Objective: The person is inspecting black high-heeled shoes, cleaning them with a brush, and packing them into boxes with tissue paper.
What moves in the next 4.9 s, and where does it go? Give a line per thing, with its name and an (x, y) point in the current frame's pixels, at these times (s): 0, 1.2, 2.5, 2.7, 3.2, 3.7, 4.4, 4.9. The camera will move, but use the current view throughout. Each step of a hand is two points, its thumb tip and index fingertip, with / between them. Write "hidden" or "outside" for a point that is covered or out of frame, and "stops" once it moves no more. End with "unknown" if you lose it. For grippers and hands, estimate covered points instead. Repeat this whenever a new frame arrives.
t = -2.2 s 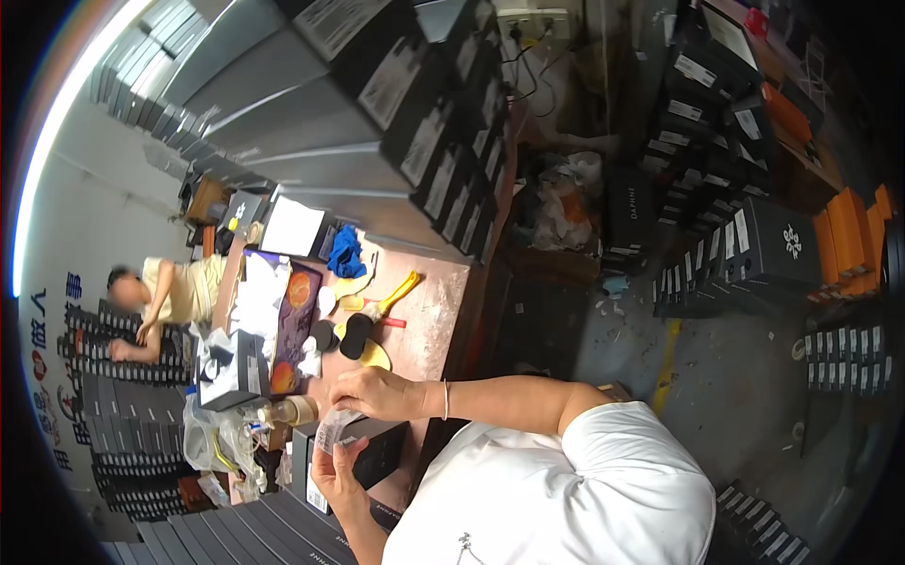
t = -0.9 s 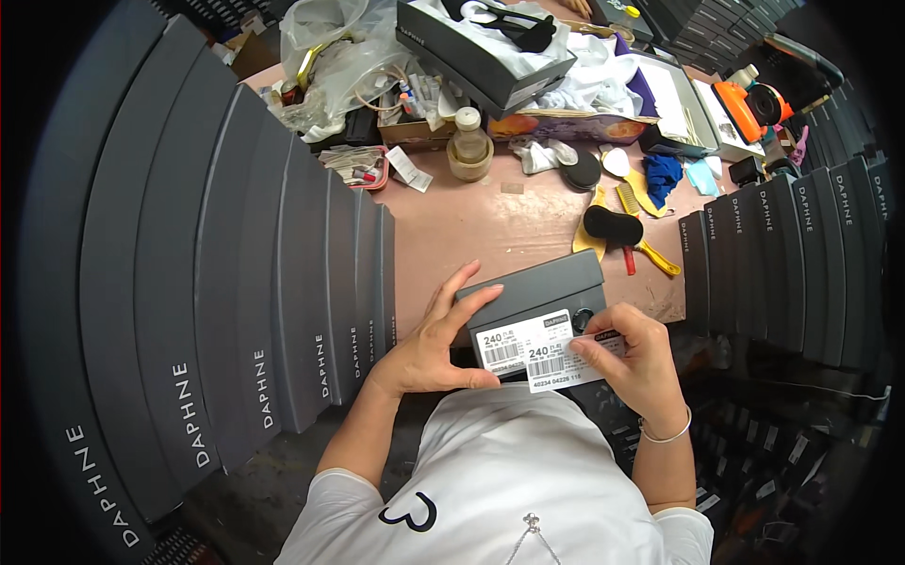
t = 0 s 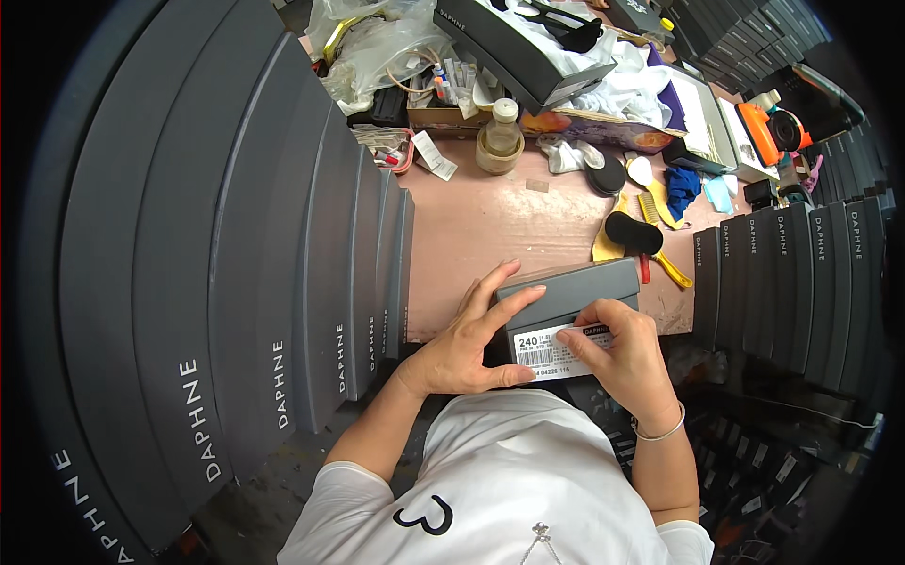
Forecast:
dark gray shoebox base: (568, 339) (577, 334) (594, 267) stops
gray shoebox lid with white interior: (568, 290) (568, 285) (457, 277) stops
black shoe with jeweled bow: hidden hidden (556, 250) (551, 255) (589, 242) (570, 287) (522, 328) (457, 279)
black shoe with jeweled bow: hidden hidden (534, 311) (534, 311) (534, 311) hidden hidden (536, 287)
white tissue wrap: hidden hidden (553, 287) (552, 304) (636, 276) (597, 224) (584, 220) (598, 177)
left hand: (533, 385)/(539, 291) (468, 296)/(485, 262) (529, 280)/(515, 236) (522, 288)/(512, 244) (574, 209)/(559, 198) (553, 257)/(582, 285) (501, 313)/(515, 340) (450, 275)/(423, 244)
right hand: (567, 335)/(585, 329) (662, 297)/(665, 258) (554, 294)/(562, 267) (555, 274)/(558, 242) (614, 247)/(598, 225) (619, 245)/(627, 224) (636, 178)/(637, 175) (542, 313)/(561, 274)

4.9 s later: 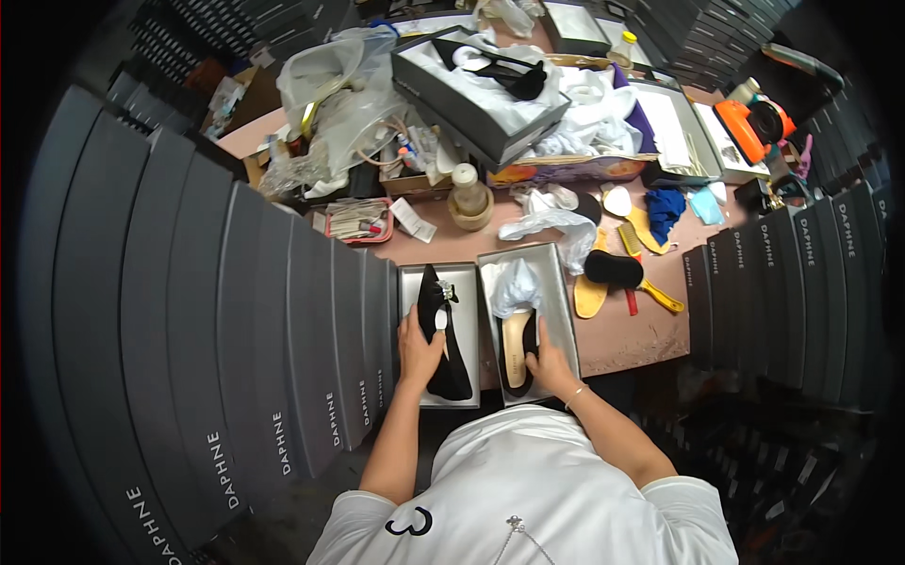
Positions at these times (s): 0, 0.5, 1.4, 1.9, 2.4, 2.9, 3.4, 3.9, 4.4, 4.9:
black shoe with jeweled bow: (518, 336) (519, 343) (522, 337) (524, 361) (508, 353) (500, 360) (490, 357) (499, 361) (510, 360) (538, 312)
white tissue wrap: (516, 287) (516, 287) (516, 293) (506, 295) (485, 280) (506, 297) (524, 261) (514, 270) stops
left hand: (439, 331)/(412, 305) (445, 314)/(431, 273) (464, 316)/(442, 280) (490, 324)/(518, 320) (479, 300)/(520, 312) (491, 319)/(531, 332) (471, 350)/(507, 354) (484, 358)/(504, 352) (507, 354)/(510, 343) (481, 340)/(449, 315)
right hand: (530, 357)/(546, 317) (516, 351)/(520, 318) (534, 366)/(546, 328) (520, 336)/(519, 320) (550, 286)/(550, 258) (548, 298)/(550, 296) (579, 259)/(590, 250) (523, 321)/(529, 288) (506, 332)/(512, 331) (531, 362)/(537, 317)

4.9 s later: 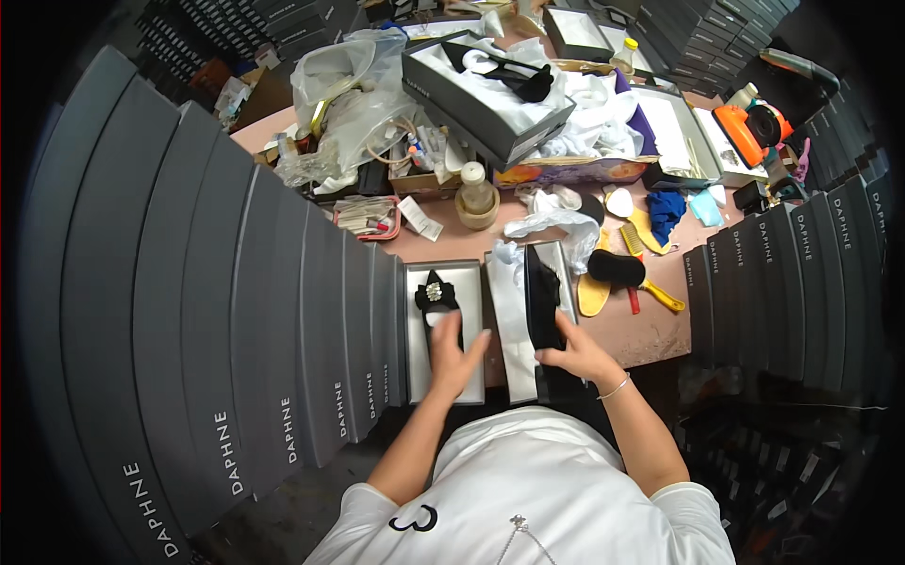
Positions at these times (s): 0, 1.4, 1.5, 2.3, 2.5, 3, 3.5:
black shoe with jeweled bow: (440, 318) (506, 360) (510, 353) (524, 345) (516, 346) (498, 380) (481, 381)
black shoe with jeweled bow: (543, 304) (563, 291) stops
black oval sponge brush: (617, 268) (617, 268) (617, 268) (588, 212) (579, 263) hidden hidden
left hand: (485, 337)/(454, 312) (488, 328)/(503, 331) (490, 309)/(519, 314) (504, 307)/(537, 305) (498, 299)/(532, 303) (475, 323)/(518, 319) (455, 325)/(490, 315)
right hand: (536, 357)/(540, 314) (512, 339)/(522, 290) (544, 312)/(558, 263) (592, 220)/(591, 206) (585, 281)/(583, 259) (515, 314)/(517, 311) (486, 340)/(486, 329)

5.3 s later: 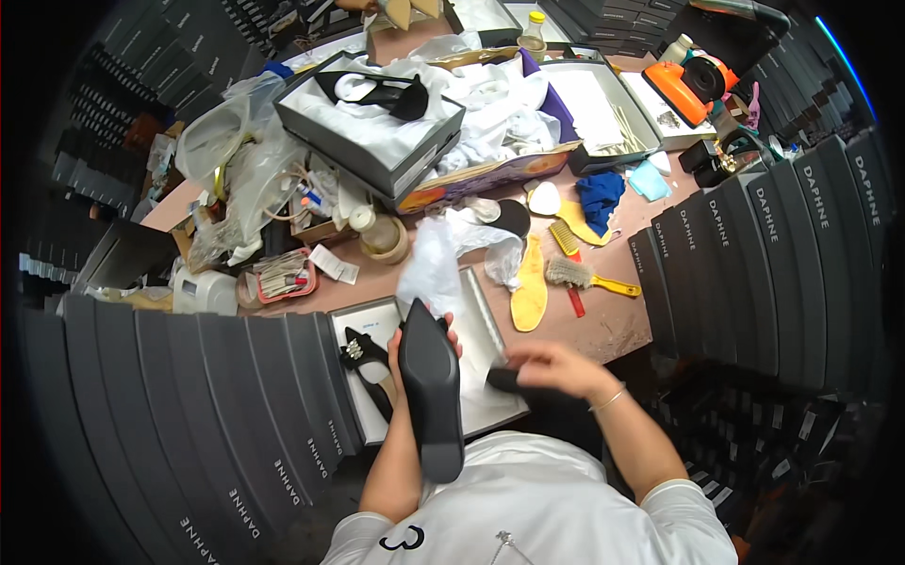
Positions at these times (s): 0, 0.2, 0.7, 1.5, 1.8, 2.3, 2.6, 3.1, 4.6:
black shoe with jeweled bow: (431, 388) (464, 384) (452, 391) (424, 443) (416, 444) (430, 443) (425, 436) (399, 391) (413, 366)
black oval sponge brush: (506, 380) (548, 237) (464, 337) (427, 415) (417, 436) (418, 438) (414, 445) (406, 438) (497, 406)
left hand: (393, 327)/(429, 303) (427, 344)/(465, 333) (425, 340)/(462, 332) (398, 367)/(437, 362) (391, 369)/(428, 358) (403, 365)/(448, 357) (386, 371)/(438, 356) (398, 378)/(425, 358) (429, 354)/(406, 322)
right hand: (508, 391)/(493, 370) (544, 248)/(544, 231) (489, 334)/(484, 318) (433, 483)/(437, 478) (439, 451)/(435, 448) (437, 422)/(435, 417) (437, 443)/(434, 436) (422, 437)/(427, 430) (512, 398)/(512, 390)

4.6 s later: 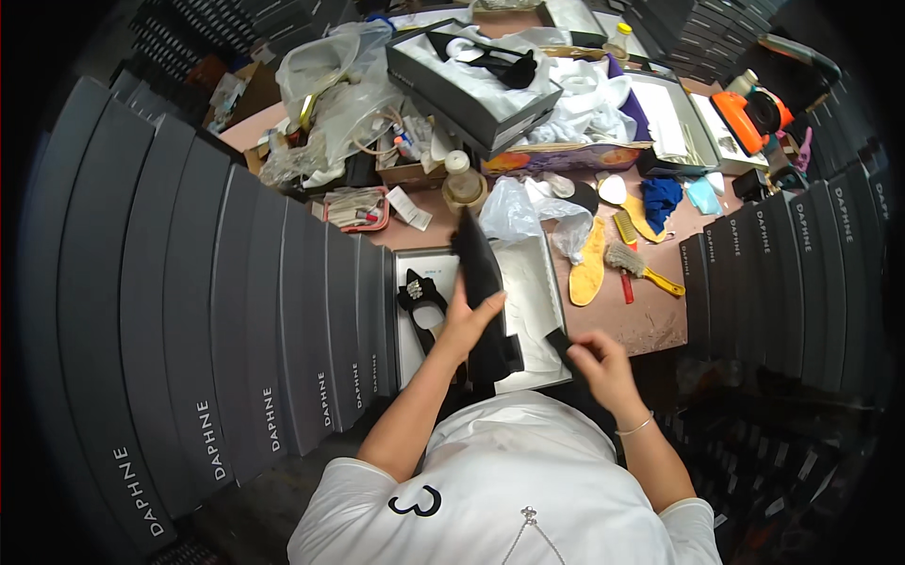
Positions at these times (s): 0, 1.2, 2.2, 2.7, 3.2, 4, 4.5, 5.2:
black shoe with jeweled bow: (426, 314) (462, 309) (434, 308) stops
black shoe with jeweled bow: (484, 304) (513, 304) stops
white tissue wrap: (563, 219) (563, 219) (563, 219) (562, 222) (600, 309) (524, 341) (513, 344) (508, 346)
black oval sponge brush: (563, 347) (483, 371) (625, 267) (614, 277) stops
left hand: (497, 299)/(476, 268) (441, 288)/(478, 283) (454, 339)/(429, 305) (441, 307)/(422, 279) (539, 282)/(544, 257) (426, 322)/(433, 318) (440, 320)/(442, 314) (433, 318)/(430, 318)
right hand: (568, 353)/(568, 346) (502, 375)/(490, 364) (621, 264)/(629, 251) (586, 221)/(582, 204) (612, 296)/(607, 294) (618, 339)/(619, 344) (576, 347)/(579, 337) (568, 345)/(570, 339)

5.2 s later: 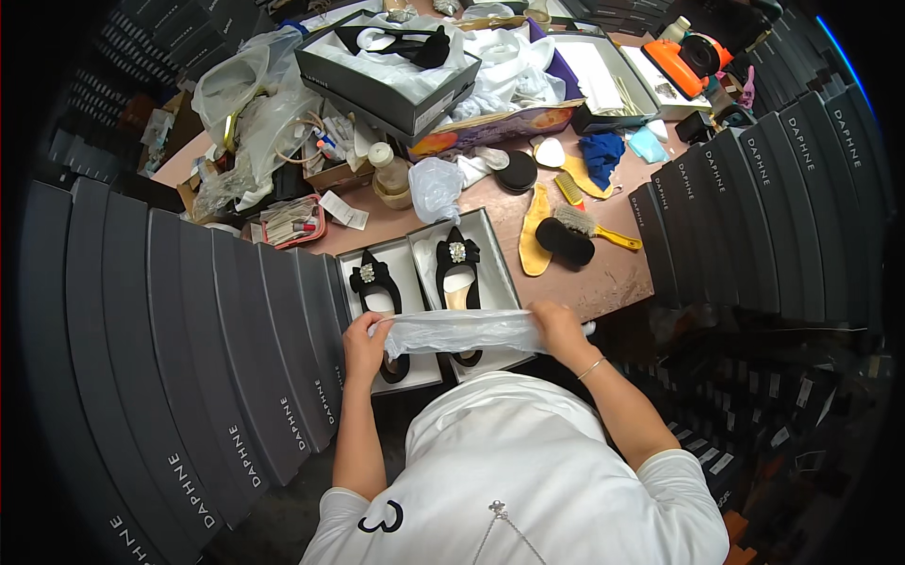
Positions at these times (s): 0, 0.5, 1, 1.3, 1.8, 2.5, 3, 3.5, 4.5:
black shoe with jeweled bow: (379, 308) (379, 308) (379, 308) (379, 308) (379, 308) (379, 308) (384, 318) (435, 382) (458, 375)
white tissue wrap: (467, 332) (482, 332) (490, 328) (496, 327) (482, 312) (453, 308) (474, 292) (462, 321) (433, 313)
left hand: (386, 319)/(384, 320) (387, 317)/(384, 317) (390, 299)/(384, 303) (401, 290)/(396, 293) (404, 280)/(399, 283) (389, 283)/(383, 277) (387, 332)/(369, 320) (409, 373)/(428, 363) (445, 363)/(461, 315)
right hand: (528, 319)/(529, 312) (569, 314)/(569, 312) (580, 318)/(581, 314) (594, 332)/(596, 327) (519, 285)/(515, 268) (478, 295)/(484, 297) (508, 302)/(510, 301) (467, 329)/(451, 319) (502, 316)/(488, 320)

